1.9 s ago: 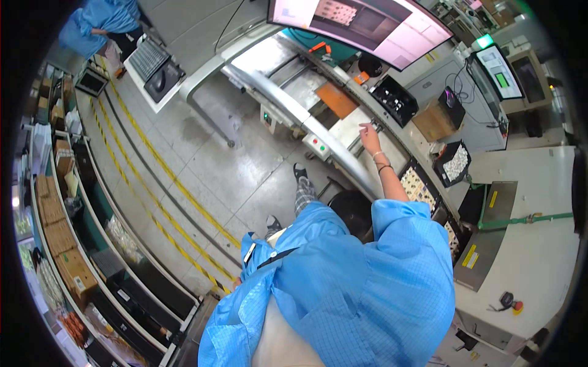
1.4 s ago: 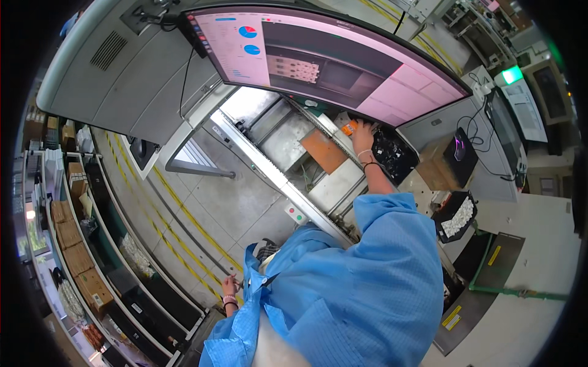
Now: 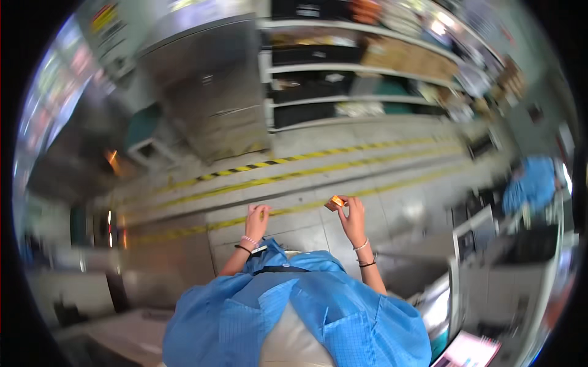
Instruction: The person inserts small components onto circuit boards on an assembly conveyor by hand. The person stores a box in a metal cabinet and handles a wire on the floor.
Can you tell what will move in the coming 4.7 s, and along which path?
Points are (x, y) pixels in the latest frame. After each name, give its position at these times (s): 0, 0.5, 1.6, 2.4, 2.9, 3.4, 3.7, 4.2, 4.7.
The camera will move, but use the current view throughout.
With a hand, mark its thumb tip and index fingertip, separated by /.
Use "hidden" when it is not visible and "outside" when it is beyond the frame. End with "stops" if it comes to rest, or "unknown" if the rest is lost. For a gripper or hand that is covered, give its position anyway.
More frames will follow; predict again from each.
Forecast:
small orange box: (336, 202) (214, 150) (189, 105) (231, 95) (231, 100) (230, 105) (232, 104) (232, 104) hidden
stainless steel cabinet door: (231, 90) (231, 90) (255, 80) (288, 89) (288, 89) (288, 89) (288, 89) (286, 99) (240, 75)
dark blue coiled grounding wire: (282, 235) (223, 196) hidden hidden hidden hidden hidden (174, 169) hidden
left hand: (266, 209)/(266, 208) (227, 161)/(215, 155) (188, 107)/(186, 104) (219, 104)/(216, 97) (186, 132)/(185, 131) (176, 154)/(174, 154) (177, 153)/(176, 151) (168, 157)/(169, 158) (176, 185)/(177, 185)
right hand: (338, 209)/(341, 198) (216, 150)/(210, 144) (204, 98)/(206, 94) (228, 96)/(233, 95) (247, 88)/(251, 88) (228, 100)/(234, 95) (235, 95)/(236, 90) (285, 148)/(287, 147) (225, 112)/(225, 119)

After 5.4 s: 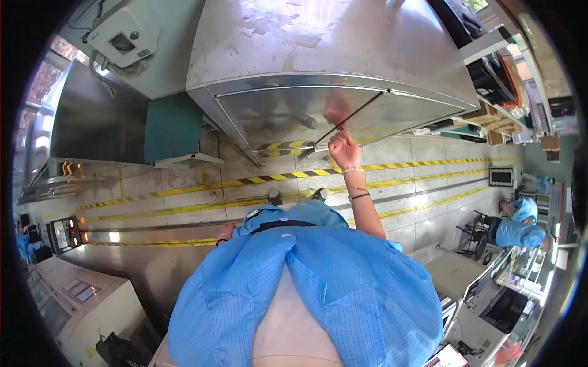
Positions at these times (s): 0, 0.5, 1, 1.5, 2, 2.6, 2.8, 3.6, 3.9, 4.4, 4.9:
stainless steel cabinet door: (388, 117) (374, 113) (349, 97) (349, 97) hidden hidden hidden hidden hidden hidden hidden
dark blue coiled grounding wire: hidden hidden hidden (363, 195) (407, 193) (426, 276) (422, 283) (415, 280) (412, 275) stops
left hand: (236, 225)/(234, 223) (244, 209)/(243, 207) (287, 183)/(284, 184) (370, 143)/(368, 140) (431, 180)/(426, 175) (429, 281)/(436, 278) (426, 285)/(438, 284) (427, 283)/(438, 280) (430, 284)/(439, 281) (434, 280)/(442, 279) (436, 277)/(444, 274)
right hand: (347, 134)/(348, 135) (339, 150)/(331, 151) (353, 277)/(350, 275) (341, 299)/(340, 295) (329, 297)/(328, 292) (379, 302)/(377, 300) (386, 291)/(386, 290) (403, 276)/(405, 276) (405, 276)/(405, 275) (409, 270)/(410, 268) (409, 277)/(412, 273)

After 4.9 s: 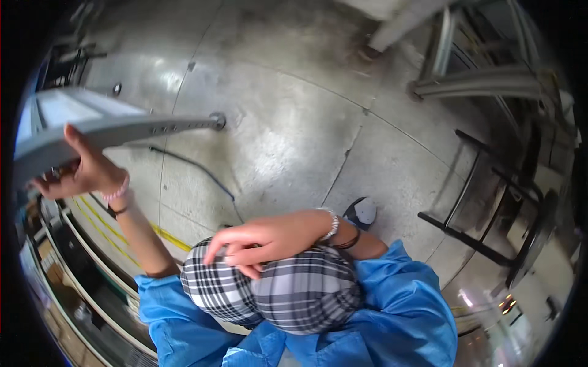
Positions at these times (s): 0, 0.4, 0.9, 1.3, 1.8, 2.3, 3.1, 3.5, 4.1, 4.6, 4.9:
dark blue coiled grounding wire: (198, 166) (183, 164) (198, 170) (208, 174) (217, 167) (201, 163) (234, 204) (243, 198) (243, 197) (238, 186) (251, 155)
left hand: (73, 125)/(38, 175) (123, 140)/(87, 146) (147, 165)/(138, 155) (174, 161)/(178, 152) (200, 178)/(206, 173) (223, 172)/(229, 167) (228, 160)/(239, 158) (225, 154)/(237, 151) (226, 158)/(236, 155) (232, 164)/(239, 163) (240, 168)/(246, 163)
right hand: (232, 263)/(210, 262) (231, 237)/(226, 239) (257, 184)/(261, 185) (319, 112)/(320, 99) (365, 50)/(367, 40) (338, 87)/(331, 69) (246, 167)/(235, 159) (229, 190)/(227, 187) (235, 180)/(234, 192) (238, 184)/(236, 193) (244, 185)/(243, 191)

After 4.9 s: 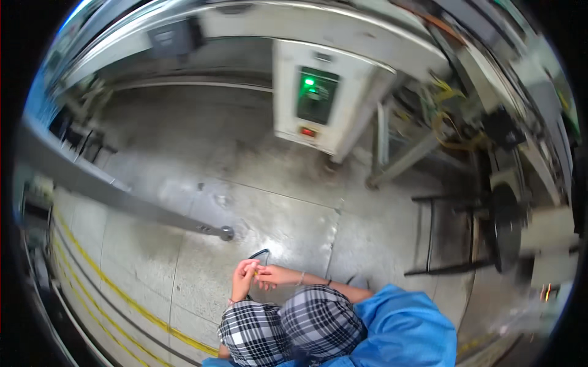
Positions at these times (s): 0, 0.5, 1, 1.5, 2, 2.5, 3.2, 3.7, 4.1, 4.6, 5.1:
dark blue coiled grounding wire: (259, 253) (242, 250) (243, 255) (243, 250) (233, 276) (241, 271) (259, 287) (259, 293) (275, 284) (296, 280) (301, 275)
left hand: (252, 263)/(256, 260) (243, 266)/(244, 262) (251, 268)/(252, 266) (250, 262)/(251, 263) (225, 264)/(227, 266) (234, 290)/(244, 291) (247, 300)/(252, 305) (237, 300)/(245, 309) (162, 221)/(122, 219) (139, 180)/(110, 179) (130, 178)/(94, 175)
right hand: (256, 277)/(255, 282) (253, 265)/(256, 275) (257, 268)/(260, 278) (259, 263)/(259, 269) (232, 267)/(236, 266) (262, 276)/(269, 278) (290, 302)/(292, 305) (255, 295)/(262, 298) (299, 272)/(306, 275) (346, 284)/(347, 285) (344, 283)/(346, 285)

